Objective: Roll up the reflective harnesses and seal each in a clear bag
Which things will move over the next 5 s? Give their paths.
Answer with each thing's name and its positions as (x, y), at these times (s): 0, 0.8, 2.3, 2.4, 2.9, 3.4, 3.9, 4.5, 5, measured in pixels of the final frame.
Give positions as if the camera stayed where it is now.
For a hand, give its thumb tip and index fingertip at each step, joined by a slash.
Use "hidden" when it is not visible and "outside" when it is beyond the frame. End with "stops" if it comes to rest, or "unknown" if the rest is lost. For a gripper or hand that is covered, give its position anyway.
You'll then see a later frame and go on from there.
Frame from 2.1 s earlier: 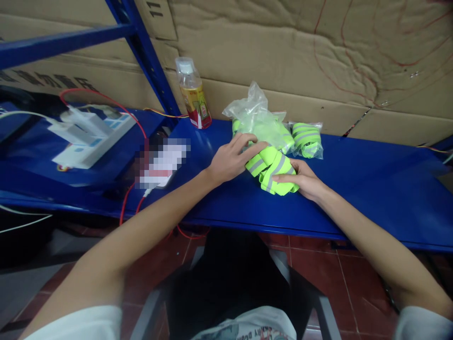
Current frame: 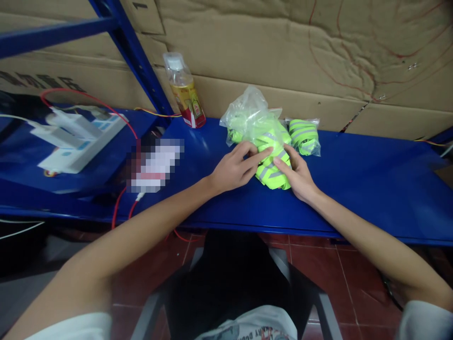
clear zip bag: (251, 116) (273, 100) (258, 128) (257, 125) (248, 129) (253, 125) (251, 124) (259, 120) (272, 111)
left hand: (255, 162)/(275, 151) (259, 156)/(254, 138) (259, 162)/(249, 167) (259, 161)/(248, 165) (254, 162)/(268, 144) (260, 173)/(275, 151) (263, 171)/(270, 164) (262, 172)/(272, 150) (260, 170)/(272, 147)
right hand: (271, 162)/(273, 142) (281, 151)/(278, 137) (278, 152)/(273, 143) (279, 151)/(272, 142) (276, 152)/(274, 142) (278, 156)/(279, 136) (278, 153)/(277, 142) (279, 153)/(271, 147) (277, 157)/(267, 152)

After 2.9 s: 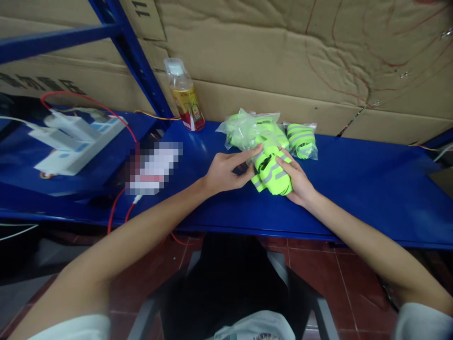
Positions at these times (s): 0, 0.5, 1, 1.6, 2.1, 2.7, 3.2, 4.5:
neon yellow reflective harness: (273, 171) (275, 172) (273, 169) (271, 164) (274, 162) (275, 160) (275, 162) (264, 157)
clear zip bag: (246, 133) (251, 129) (249, 129) (257, 125) (269, 116) (267, 117) (267, 130) (266, 137)
left hand: (252, 165)/(266, 148) (258, 177)/(273, 155) (262, 175)/(269, 168) (261, 176)/(270, 154) (259, 173)/(270, 151) (263, 173)/(268, 152) (262, 176)/(273, 155) (263, 171)/(260, 146)
right hand: (275, 156)/(273, 145) (276, 160)/(278, 141) (276, 157)/(275, 146) (277, 156)/(270, 151) (275, 161)/(266, 156) (276, 157)/(271, 141) (276, 158)/(284, 137) (278, 159)/(282, 142)

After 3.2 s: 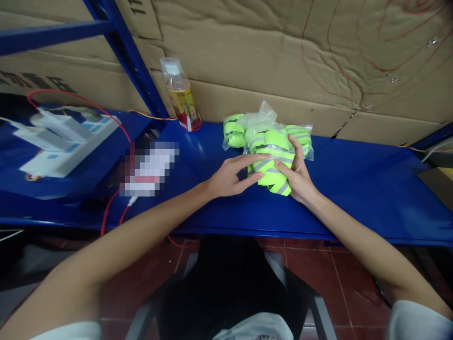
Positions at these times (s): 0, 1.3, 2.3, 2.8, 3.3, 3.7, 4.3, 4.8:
neon yellow reflective harness: (273, 163) (262, 158) (256, 162) (268, 157) (265, 159) (266, 160) (271, 157) (270, 158)
clear zip bag: (265, 131) (264, 138) (259, 149) (267, 144) (264, 146) (264, 147) stops
left hand: (260, 176)/(271, 156) (261, 172)/(258, 147) (256, 163)/(255, 149) (250, 178)/(265, 143) (254, 170)/(260, 147) (259, 175)/(259, 159) (254, 169)/(267, 158) (260, 172)/(262, 166)
right hand: (274, 159)/(281, 138) (276, 160)/(279, 144) (268, 177)/(271, 155) (279, 164)/(280, 145) (267, 180)/(274, 147) (268, 177)/(268, 156) (269, 172)/(277, 142) (269, 175)/(270, 165)

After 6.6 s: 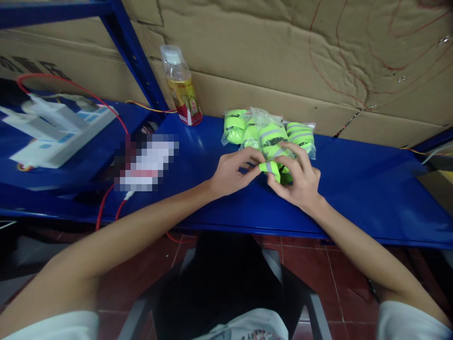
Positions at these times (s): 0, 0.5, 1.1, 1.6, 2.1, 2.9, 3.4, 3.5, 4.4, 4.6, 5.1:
neon yellow reflective harness: (275, 154) (274, 154) (272, 152) (269, 149) (270, 151) (262, 147) (258, 148) (256, 149) (260, 140) (265, 146) (266, 148)
clear zip bag: (273, 144) (271, 143) (269, 142) (264, 145) (267, 144) (262, 144) (258, 148) (256, 150) (260, 140) (265, 148) (266, 149)
left hand: (265, 168)/(264, 161) (265, 169)/(269, 161) (263, 164)/(263, 163) (269, 179)/(264, 172) (264, 166)/(272, 149) (262, 162)/(261, 136) (261, 164)/(254, 147) (261, 165)/(250, 150) (259, 166)/(269, 134) (264, 173)/(276, 143) (259, 165)/(272, 152)
right hand: (270, 172)/(272, 160) (267, 176)/(270, 166) (268, 173)/(271, 166) (273, 168)/(275, 151) (274, 175)/(282, 133) (275, 169)/(277, 138) (273, 170)/(268, 151) (268, 176)/(262, 155) (284, 162)/(277, 142) (287, 159)/(280, 150) (278, 166)/(275, 140)

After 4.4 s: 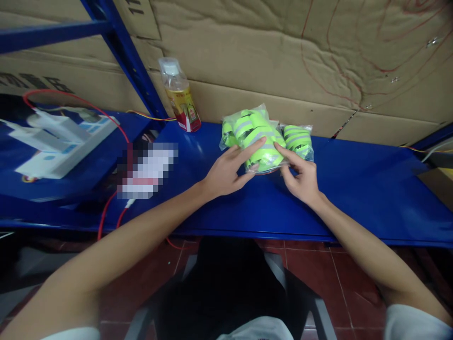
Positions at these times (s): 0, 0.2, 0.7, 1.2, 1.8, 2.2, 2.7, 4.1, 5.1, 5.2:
neon yellow reflective harness: (258, 144) (263, 150) (264, 152) (263, 149) (262, 141) (263, 137) (267, 156) (256, 189) (257, 184) (257, 184)
clear zip bag: (258, 144) (263, 152) (264, 153) (263, 151) (262, 145) (263, 142) (269, 159) (255, 187) (257, 181) (258, 181)
left hand: (257, 169)/(266, 138) (262, 176)/(273, 147) (257, 169)/(270, 155) (252, 167)/(270, 155) (248, 165)/(264, 143) (251, 169)/(266, 140) (260, 172)/(267, 152) (263, 163)/(260, 163) (253, 146)/(252, 153) (252, 146)/(252, 152)
right hand: (282, 164)/(275, 145) (284, 162)/(278, 153) (277, 169)/(272, 143) (277, 170)/(273, 146) (277, 170)/(273, 144) (275, 174)/(268, 150) (275, 173)/(289, 136) (274, 155)/(267, 158) (281, 152)/(282, 154) (280, 151)/(280, 154)

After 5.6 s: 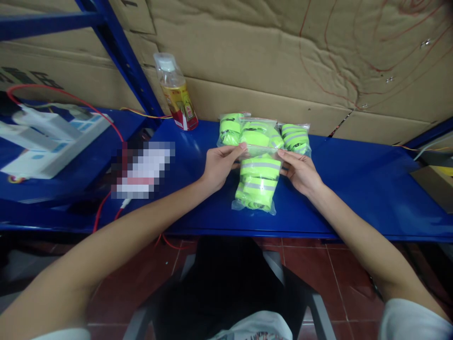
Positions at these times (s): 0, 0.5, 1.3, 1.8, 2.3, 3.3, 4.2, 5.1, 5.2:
neon yellow reflective harness: (258, 182) (257, 183) (261, 187) (268, 189) (281, 200) (280, 203) (280, 204) stops
clear zip bag: (258, 180) (257, 180) (261, 184) (268, 188) (280, 199) (278, 201) stops
left hand: (249, 144)/(247, 151) (249, 145)/(247, 148) (253, 149)/(249, 155) (256, 159)/(251, 162) (268, 176)/(254, 181) (266, 173)/(258, 181) (266, 173)/(259, 179) (264, 175)/(251, 184) (265, 176)/(249, 184)
right hand: (276, 151)/(277, 152) (278, 153)/(280, 152) (278, 152)/(279, 153) (273, 155)/(274, 156) (274, 164)/(275, 163) (269, 166)/(267, 166) (265, 168)/(264, 169) stops

